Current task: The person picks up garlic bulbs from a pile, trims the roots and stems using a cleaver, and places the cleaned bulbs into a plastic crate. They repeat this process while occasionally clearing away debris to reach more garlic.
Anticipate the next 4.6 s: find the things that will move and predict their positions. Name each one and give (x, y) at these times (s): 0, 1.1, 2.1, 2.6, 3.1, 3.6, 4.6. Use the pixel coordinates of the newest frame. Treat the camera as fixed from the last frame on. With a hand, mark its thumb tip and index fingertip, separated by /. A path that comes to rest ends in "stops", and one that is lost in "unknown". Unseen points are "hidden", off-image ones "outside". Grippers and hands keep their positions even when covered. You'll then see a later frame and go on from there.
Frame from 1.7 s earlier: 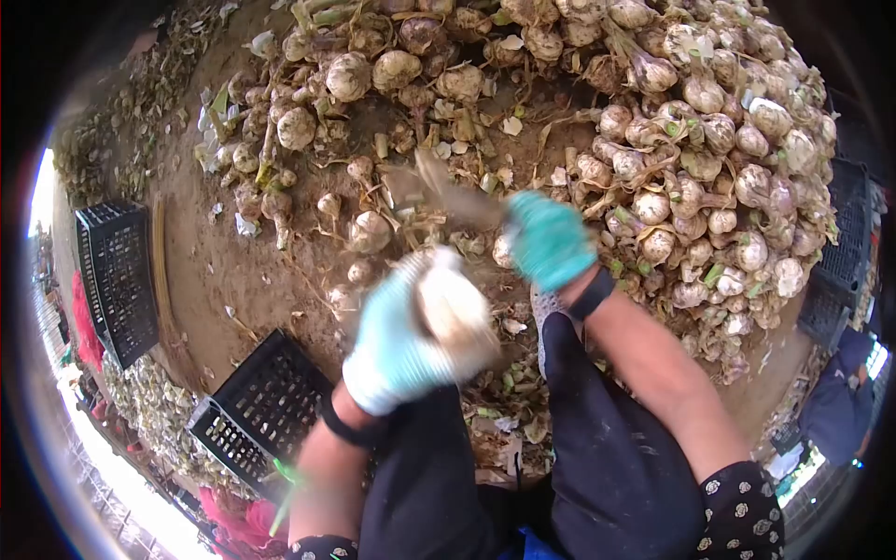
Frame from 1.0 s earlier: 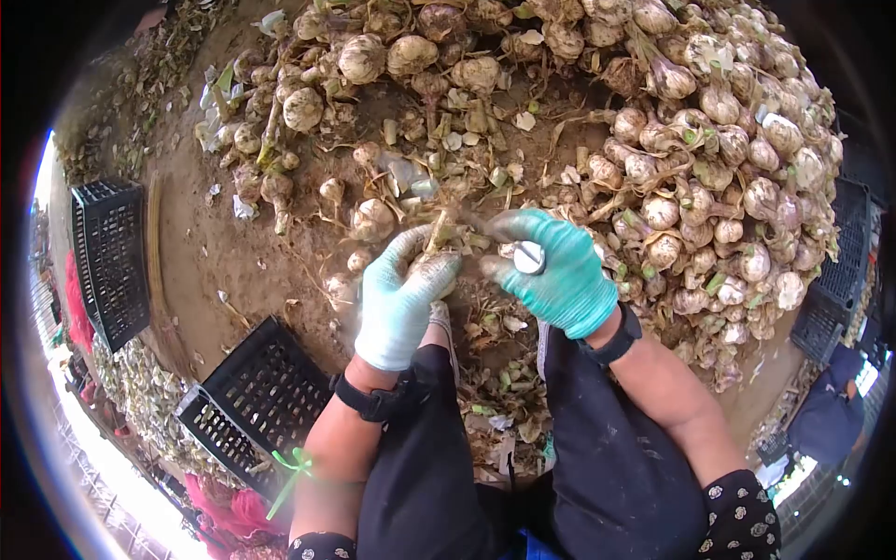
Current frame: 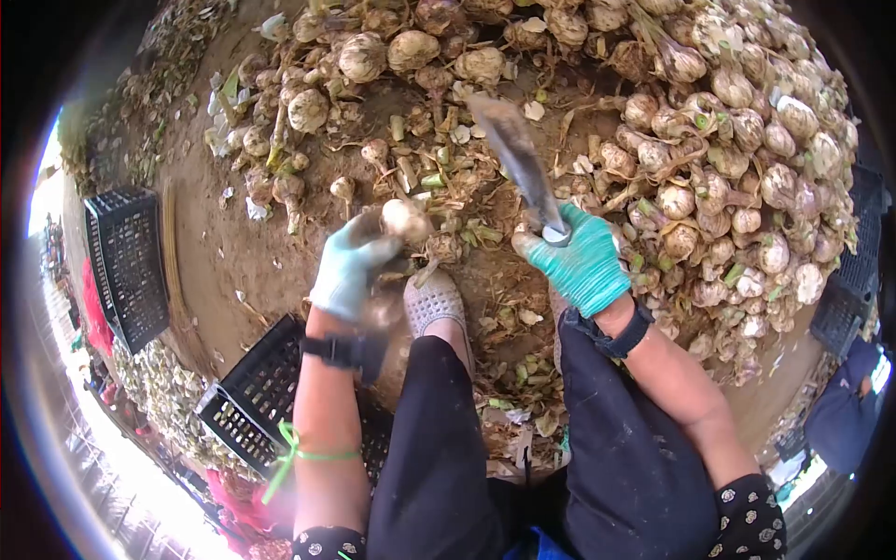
steel cleaver: (515, 161) (529, 129) (528, 148) (505, 155) (401, 307) (509, 128) (619, 101)
garlic bulb: (405, 220) (439, 267) (386, 223) hidden hidden hidden hidden
garlic bulb: (444, 246) (444, 246) (444, 246) (444, 243) (426, 256) (411, 278) (746, 208)
left hand: (407, 244)/(389, 211) (482, 312)/(429, 219) (364, 226)/(362, 183) (448, 266)/(427, 220) (437, 285)/(417, 229) (433, 288)/(422, 231) (361, 228)/(372, 159)
right hand: (521, 236)/(534, 220) (498, 229)/(508, 217) (527, 230)/(537, 211) (527, 243)/(539, 222) (495, 303)/(478, 265) (500, 227)/(511, 217) (578, 183)/(585, 172)

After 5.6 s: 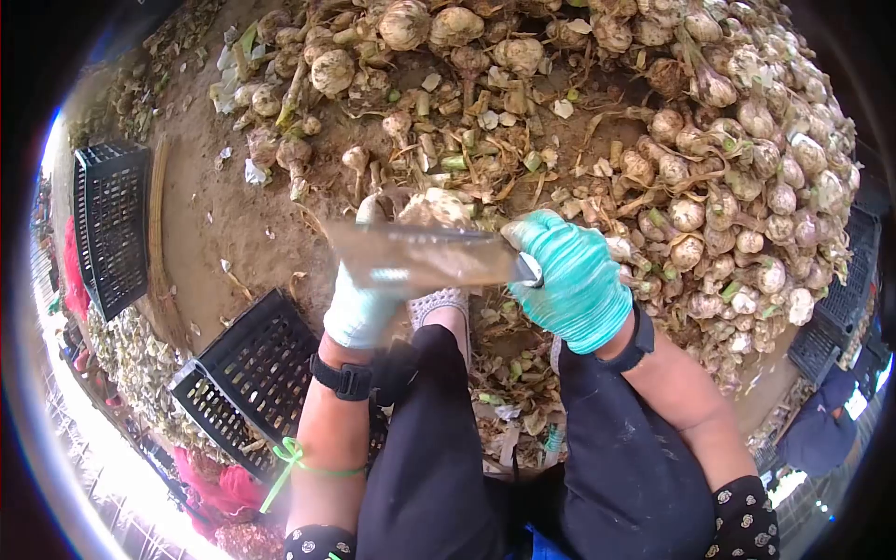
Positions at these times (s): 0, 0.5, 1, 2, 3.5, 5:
steel cleaver: (424, 259) (430, 311) (503, 161) (494, 176) (561, 204) (564, 196)
garlic bulb: (434, 217) (452, 240) (491, 341) (391, 237) hidden hidden
garlic bulb: hidden hidden (402, 286) hidden (483, 316) (377, 291)
left hand: (415, 261)/(407, 204) (403, 206)/(475, 205) (485, 301)/(500, 273) (410, 253)/(393, 207) (509, 331)/(498, 265) (336, 209)/(384, 209)
right hand: (514, 271)/(514, 235) (527, 285)/(521, 263) (558, 216)/(554, 200) (551, 212)/(554, 196) (544, 210)/(550, 199) (546, 209)/(554, 193)

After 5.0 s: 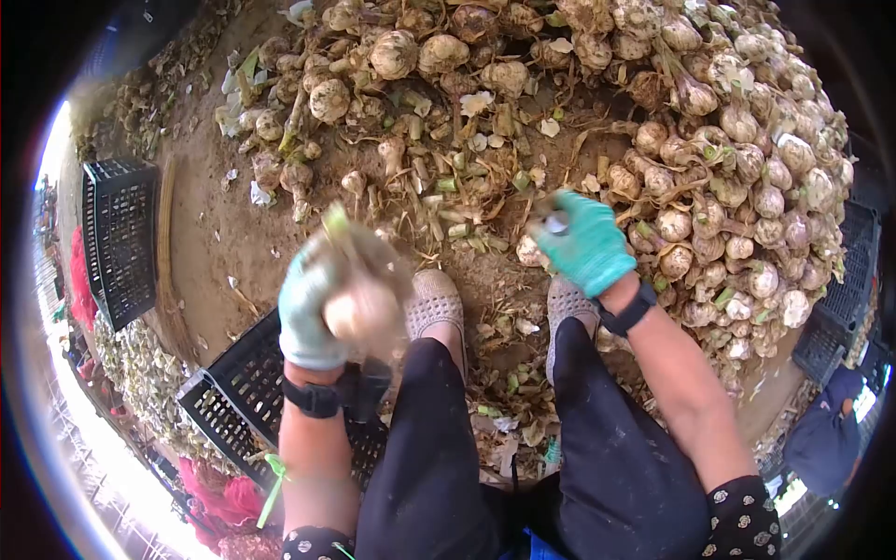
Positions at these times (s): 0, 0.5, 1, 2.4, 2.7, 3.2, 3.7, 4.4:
steel cleaver: (546, 214) (572, 161) (604, 164) (607, 178) (606, 183) (613, 187) (606, 184) (602, 194)
handful of small garlic bulbs: hidden hidden hidden (301, 188) (315, 150) (318, 216) hidden hidden
black plastic crate: (249, 399) (249, 399) (249, 399) (249, 399) (249, 399) (249, 399) (285, 411) (288, 401)
left hand: (330, 234)/(374, 233) (396, 246)/(387, 216) (375, 182)/(355, 152) (324, 198)/(304, 176) (336, 171)/(316, 151) (331, 230)/(318, 201) (216, 399)/(187, 362) (191, 404)/(176, 377)
right hand: (530, 227)/(538, 211) (555, 229)/(567, 216) (576, 226)/(583, 219) (581, 233)/(590, 229) (579, 240)/(587, 236) (583, 243)/(590, 238) (580, 241)/(587, 234) (581, 247)/(589, 241)

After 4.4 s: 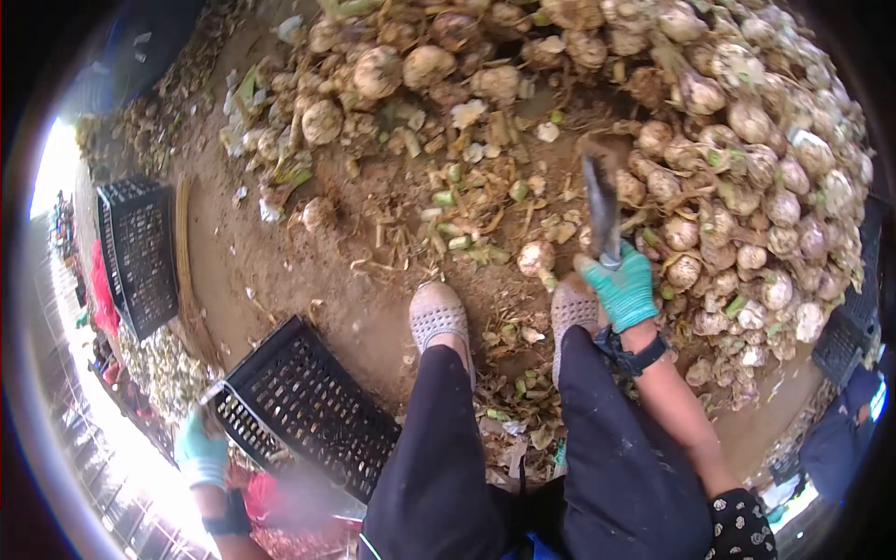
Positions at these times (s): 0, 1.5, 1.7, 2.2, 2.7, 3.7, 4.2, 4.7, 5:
steel cleaver: (602, 203) (572, 189) (576, 167) (553, 183) (438, 296) (529, 173) (470, 248) (615, 157) (587, 152)
black plastic crate: (301, 409) (271, 389) stops
garlic bulb: hidden (265, 143) (274, 139) (341, 201) (470, 251) (481, 276) (444, 268) hidden hidden
left hand: (212, 413)/(197, 389) (265, 158)/(238, 143) (276, 155)/(254, 131) (357, 216)/(326, 184) (408, 258)/(458, 235) (514, 317)/(475, 228) (457, 282)/(460, 255) (509, 140)/(463, 77) (522, 170)/(480, 115)
right hand: (579, 260)/(589, 252) (548, 252)/(561, 242) (545, 234)/(560, 224) (524, 252)/(542, 245) (526, 302)/(526, 274) (503, 274)/(508, 268) (534, 268)/(534, 236) (596, 224)/(610, 211) (596, 232)/(613, 209)

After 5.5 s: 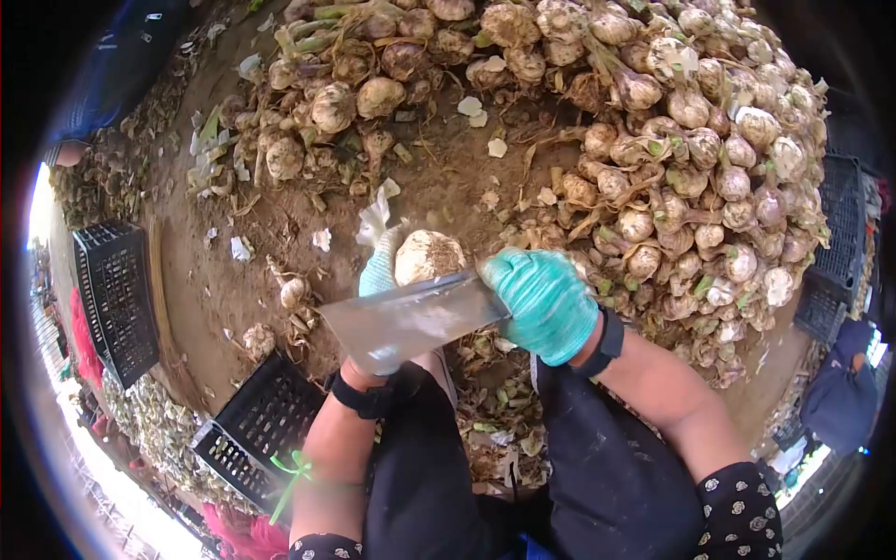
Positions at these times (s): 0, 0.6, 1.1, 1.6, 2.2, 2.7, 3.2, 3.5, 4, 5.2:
steel cleaver: (412, 318) (467, 173) (422, 262) (524, 160) (405, 261) (384, 338) (459, 216) (465, 195) (418, 262) (467, 200)
garlic bulb: (428, 260) (442, 278) (410, 297) hidden hidden hidden hidden hidden hidden hidden
garlic bulb: hidden hidden hidden hidden (361, 284) (405, 283) (429, 345) (427, 289) (395, 310) hidden
left hand: (418, 266)/(413, 217) (470, 326)/(402, 224) (409, 295)/(403, 262) (303, 289)/(299, 232) (347, 273)/(361, 255) (375, 276)/(399, 250) (414, 331)/(417, 281) (458, 328)/(406, 242) (400, 307)/(395, 270) (366, 280)/(349, 249)
right hand: (498, 301)/(489, 277) (461, 261)/(466, 256) (485, 265)/(484, 245) (506, 234)/(517, 222) (432, 298)/(438, 273) (467, 319)/(455, 295) (501, 259)/(500, 247) (455, 290)/(457, 283) (477, 277)/(474, 254) (482, 265)/(500, 240)

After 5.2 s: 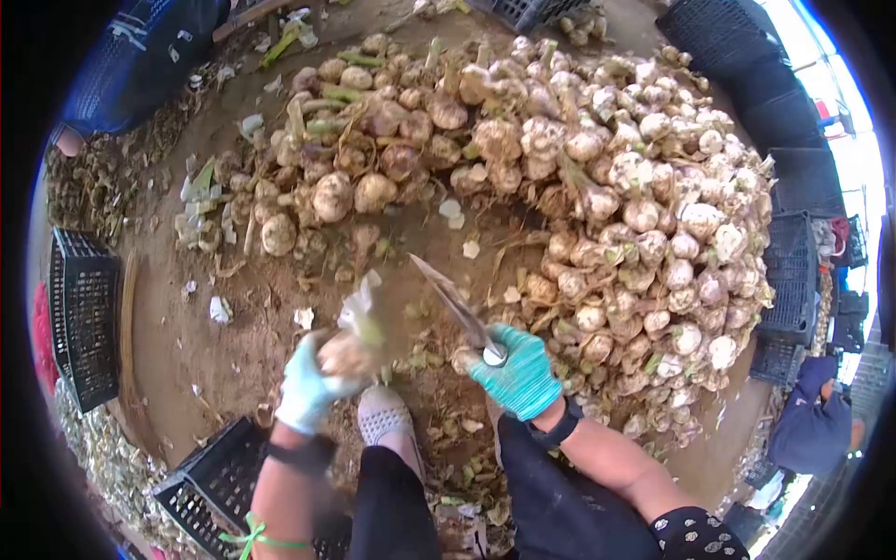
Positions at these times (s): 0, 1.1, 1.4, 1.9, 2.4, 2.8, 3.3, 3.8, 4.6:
steel cleaver: (452, 301) (521, 258) (519, 271) (425, 345) (518, 261) (475, 264) (401, 401) (508, 317) (407, 367)
purple-streaked garlic bulb: (346, 357) (452, 389) (455, 360) (399, 359) (720, 189) hidden hidden hidden hidden
large garlic bulb: (332, 197) (332, 197) (332, 197) (332, 197) (332, 197) (372, 249) (425, 345) (461, 409) (396, 387)
left hand: (355, 363)/(337, 332) (445, 353)/(464, 355) (441, 357)/(427, 324) (417, 368)/(404, 351) (368, 240)/(337, 171) (390, 275)/(360, 229) (411, 332)/(411, 313) (465, 391)/(451, 355) (421, 382)/(414, 357)
right hand: (464, 356)/(478, 336) (523, 314)/(527, 308) (477, 365)/(473, 340) (483, 350)/(483, 336) (505, 319)/(517, 307) (491, 325)/(502, 304) (477, 386)/(470, 360) (497, 321)/(503, 313) (466, 364)/(469, 346)

